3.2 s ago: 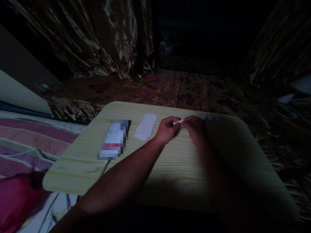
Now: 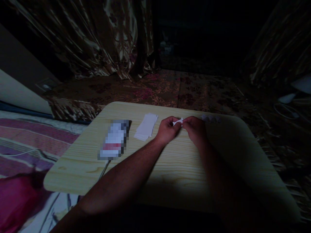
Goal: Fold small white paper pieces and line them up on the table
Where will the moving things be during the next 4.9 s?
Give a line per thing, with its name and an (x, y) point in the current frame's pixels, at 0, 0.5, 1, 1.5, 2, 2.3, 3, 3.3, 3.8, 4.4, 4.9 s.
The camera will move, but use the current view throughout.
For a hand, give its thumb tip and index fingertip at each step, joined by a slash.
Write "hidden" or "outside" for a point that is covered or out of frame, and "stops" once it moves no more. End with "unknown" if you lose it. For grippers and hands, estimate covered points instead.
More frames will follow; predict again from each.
left hand: (183, 123)/(180, 124) (182, 122)/(180, 124) (181, 122)/(179, 123) (180, 121)/(178, 123) (179, 120)/(178, 123) (180, 120)/(178, 123) (180, 120)/(178, 123) (179, 121)/(178, 122) (178, 119)/(178, 120) (179, 120)/(175, 114) (176, 117)/(174, 115)

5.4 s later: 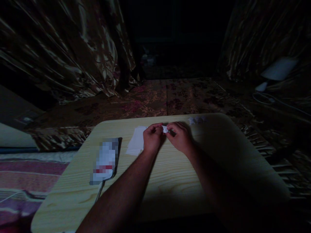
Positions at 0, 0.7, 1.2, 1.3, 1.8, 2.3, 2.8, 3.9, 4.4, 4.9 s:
small folded white paper piece: (165, 129) (175, 121) (194, 114) (205, 114) (215, 115) (213, 116) (212, 116) (212, 115) (211, 116) (212, 118)
left hand: (162, 127)/(162, 124) (167, 133)/(169, 128) (176, 135)/(175, 130) stops
right hand: (168, 132)/(167, 131) (178, 126)/(179, 123) (197, 119)/(198, 118) (207, 119)/(208, 117) (217, 120)/(217, 118) (216, 119)/(215, 118) (214, 120)/(214, 118) (214, 119)/(213, 118) (214, 119)/(213, 117) (203, 128)/(204, 121)

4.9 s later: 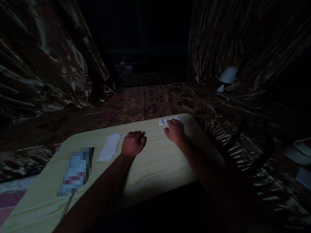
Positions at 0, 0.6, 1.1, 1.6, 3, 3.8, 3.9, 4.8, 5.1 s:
rectangular white paper slip: (110, 147) (110, 147) (110, 147) (110, 144) (110, 144) (127, 129) (130, 129) (133, 130) (135, 130)
left hand: (145, 138)/(146, 134) (139, 148)/(141, 142) (115, 149)/(106, 148) (116, 148)/(105, 149) (113, 148)/(102, 146) (128, 133)/(123, 131) (130, 134)/(126, 131) (132, 134)/(129, 132) (133, 135)/(130, 132)
right hand: (167, 128)/(168, 123) (150, 142)/(151, 137) (152, 141)/(152, 140) (152, 141)/(152, 140) (152, 141)/(152, 141) (137, 124)/(139, 128) (137, 126)/(139, 128) (137, 129)/(140, 132) (140, 129)/(141, 133)

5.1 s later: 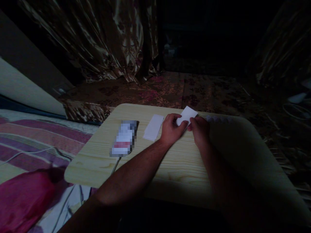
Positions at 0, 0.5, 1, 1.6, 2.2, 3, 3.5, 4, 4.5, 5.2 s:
rectangular white paper slip: (187, 116) (182, 125) (183, 126) (182, 127) (185, 124) stops
left hand: (185, 122)/(181, 117) (178, 116)/(177, 117) (180, 118)/(178, 117) (179, 118)/(178, 117) (185, 122)/(182, 115) (187, 124)/(184, 119) (187, 123)/(185, 120) (184, 122)/(184, 119) (186, 124)/(185, 119) (186, 124)/(186, 118)
right hand: (192, 118)/(190, 122) (188, 120)/(188, 122) (191, 118)/(189, 119) (182, 124)/(184, 119) (187, 120)/(190, 116) (187, 120)/(188, 119) (187, 119)/(189, 119) stops

